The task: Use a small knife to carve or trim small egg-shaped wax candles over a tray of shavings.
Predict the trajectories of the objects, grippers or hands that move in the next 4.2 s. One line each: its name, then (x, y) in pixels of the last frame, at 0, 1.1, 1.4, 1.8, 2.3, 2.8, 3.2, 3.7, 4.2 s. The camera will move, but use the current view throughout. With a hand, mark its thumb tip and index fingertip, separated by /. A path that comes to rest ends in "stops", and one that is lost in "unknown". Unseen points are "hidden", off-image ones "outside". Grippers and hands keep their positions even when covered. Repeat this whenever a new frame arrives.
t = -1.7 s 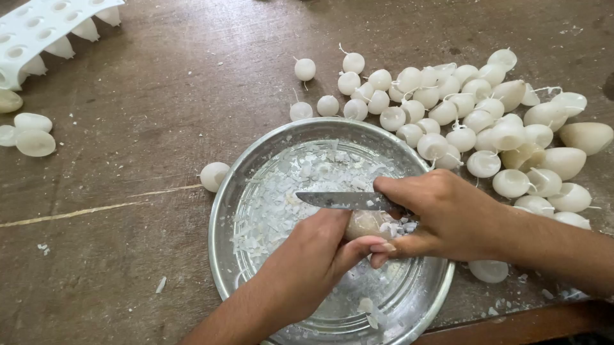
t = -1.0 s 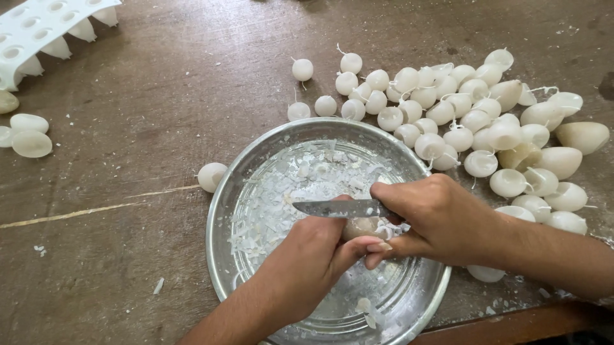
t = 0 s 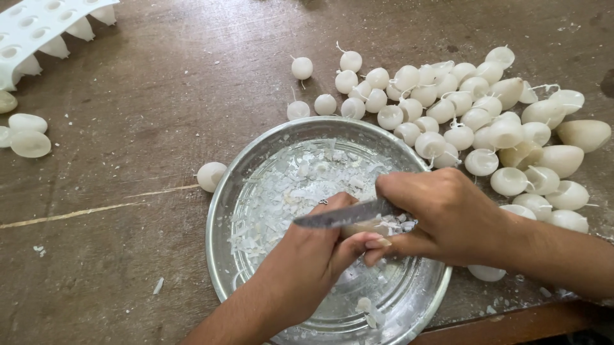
small knife with blue handle: (359, 213) (360, 200) (359, 204) (358, 203) (358, 215) (355, 207) (352, 201) (357, 221) (352, 207)
left hand: (373, 235)/(354, 246) (379, 243)/(346, 249) (379, 246)/(342, 255) (378, 242)/(341, 252) (377, 237)/(363, 257) (374, 233)/(343, 257) (376, 227)/(352, 242) (373, 227)/(362, 272) (365, 224)/(348, 242)
right hand: (369, 259)/(390, 209) (372, 268)/(396, 205) (374, 271)/(391, 213) (375, 263)/(387, 214) (381, 276)/(398, 226) (373, 264)/(348, 181) (377, 254)/(336, 184) (383, 270)/(331, 207) (370, 245)/(327, 189)

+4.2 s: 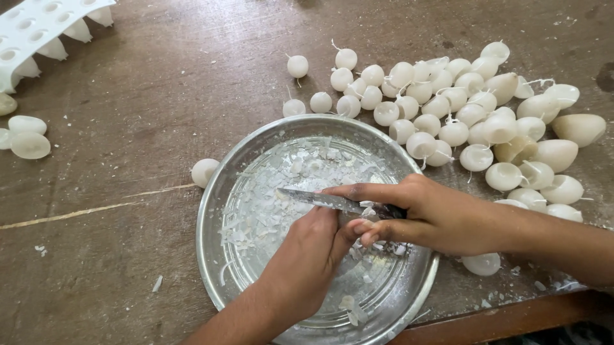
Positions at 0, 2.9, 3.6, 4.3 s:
small knife with blue handle: (345, 204) (372, 167) (383, 145) (357, 179)
beige egg-shaped wax candle: (353, 218) (367, 191) (348, 181) (356, 202)
left hand: (359, 220)/(343, 239) outside/(366, 238) (349, 207)/(339, 155) (349, 210)/(350, 187)
right hand: (362, 241)/(321, 187) (374, 221)/(350, 168) (375, 222)/(368, 147) (366, 242)/(370, 194)

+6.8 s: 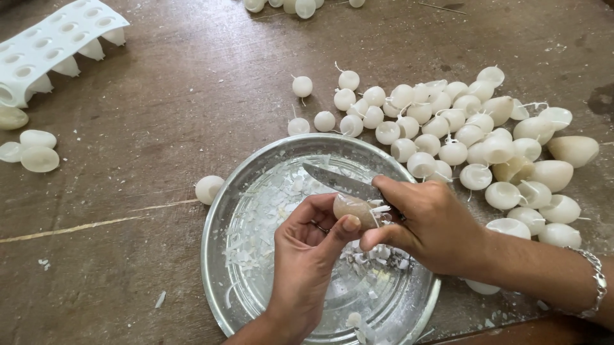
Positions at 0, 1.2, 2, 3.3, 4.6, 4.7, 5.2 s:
small knife with blue handle: (359, 188) (357, 192) (357, 191) (361, 205) (369, 209) (372, 201) (378, 188)
beige egg-shaped wax candle: (355, 210) (351, 207) (351, 210) (358, 227) (335, 203) (337, 203) (351, 214)
left hand: (352, 218)/(352, 202) (355, 217)/(357, 202) (359, 213)/(360, 206) (342, 216)/(366, 233) (318, 201)/(349, 203) (318, 205)/(348, 199) (335, 209)/(359, 202)
right hand: (369, 246)/(384, 210) (365, 231)/(367, 203) (373, 225)/(372, 195) (372, 234)/(382, 208) (394, 225)/(386, 202) (403, 195)/(385, 199) (390, 223)/(383, 202)

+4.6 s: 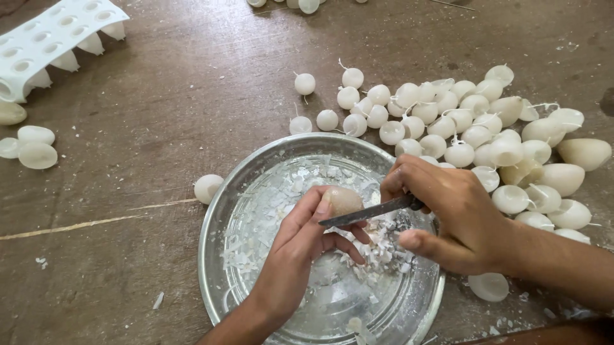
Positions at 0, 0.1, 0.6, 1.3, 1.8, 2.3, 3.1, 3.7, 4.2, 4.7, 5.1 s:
small knife with blue handle: (378, 210) (380, 201) (386, 188) (371, 206) (367, 213) (367, 212) (368, 196) (372, 207) (373, 226) (362, 221) (363, 223)
beige egg-shaped wax candle: (342, 203) (344, 203) (359, 215) (374, 236) (369, 237) (359, 221) (360, 223) (372, 231) (380, 236) (371, 230) (369, 228)
left hand: (325, 201)/(356, 203) (325, 204)/(355, 198) (343, 210)/(366, 203) (358, 225)/(374, 227) (349, 221)/(369, 225) (336, 214)/(357, 210) (342, 216)/(363, 213) (350, 222)/(377, 225) (362, 236)/(383, 226) (353, 224)/(373, 233) (350, 223)/(371, 226)
right hand: (405, 227)/(395, 202) (414, 196)/(394, 200) (398, 225)/(391, 202) (389, 283)/(389, 214) (379, 272)/(386, 230) (389, 235)/(374, 195) (378, 257)/(389, 191) (388, 265)/(400, 209) (389, 275)/(417, 224) (375, 263)/(402, 222) (376, 263)/(402, 222)

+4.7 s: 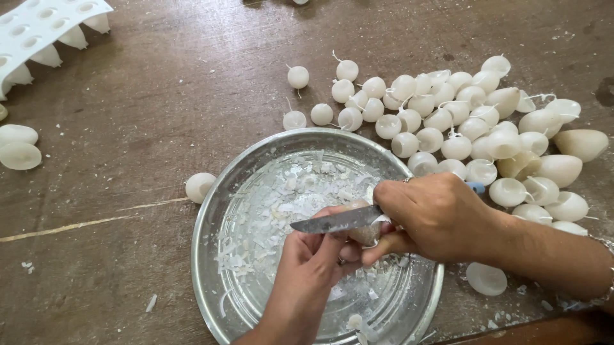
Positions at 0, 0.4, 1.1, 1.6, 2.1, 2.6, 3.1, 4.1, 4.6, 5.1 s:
small knife with blue handle: (357, 219) (358, 222) (364, 213) (368, 209) (369, 195) (362, 205) (359, 218) (356, 228) (361, 205) (359, 209)
beige egg-shaped wax candle: (366, 228) (364, 226) (357, 210) (372, 229) (377, 223) (373, 227) (369, 232) (358, 213) (371, 229) (371, 229)
left hand: (348, 223)/(367, 231) (344, 222)/(366, 224) (338, 213)/(362, 221) (345, 221)/(369, 223) (356, 225)/(374, 216) (380, 250)/(378, 219) (378, 250)/(374, 212) (377, 237)/(376, 219) (379, 251)/(375, 226) (373, 241)/(378, 231)
right hand: (370, 263)/(398, 219) (371, 263)/(397, 220) (372, 248)/(395, 204) (379, 260)/(395, 206) (382, 268)/(395, 191) (379, 259)/(400, 203) (373, 257)/(396, 208) (364, 252)/(391, 211) (375, 267)/(397, 207) (373, 265)/(395, 210)

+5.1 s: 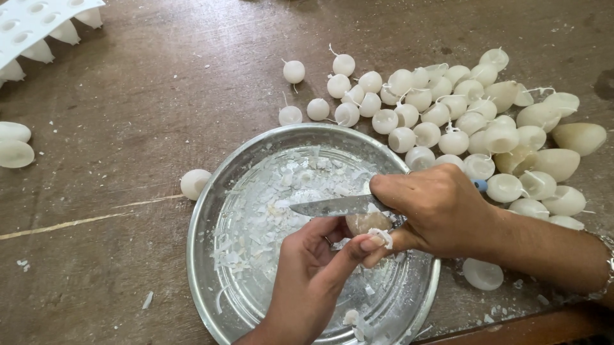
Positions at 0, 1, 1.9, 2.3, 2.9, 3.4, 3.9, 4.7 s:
small knife with blue handle: (355, 205) (351, 204) (344, 204) (346, 208) (343, 209) (352, 209) (368, 201) (371, 180)
beige egg-shaped wax candle: (367, 225) (359, 219) (346, 212) (348, 212) (343, 199) (340, 197) (335, 206) (342, 199)
left hand: (369, 238)/(374, 228) (364, 232)/(368, 225) (356, 229)/(354, 206) (359, 229)/(355, 206) (355, 225)/(342, 197) (356, 219)/(342, 189) (356, 227)/(337, 193) (352, 227)/(342, 180)
right hand: (370, 262)/(392, 207) (363, 249)/(392, 206) (353, 245)/(383, 207) (355, 245)/(386, 204) (353, 239)/(368, 199) (365, 228)/(372, 206) (382, 220)/(396, 218) (383, 204)/(379, 196)

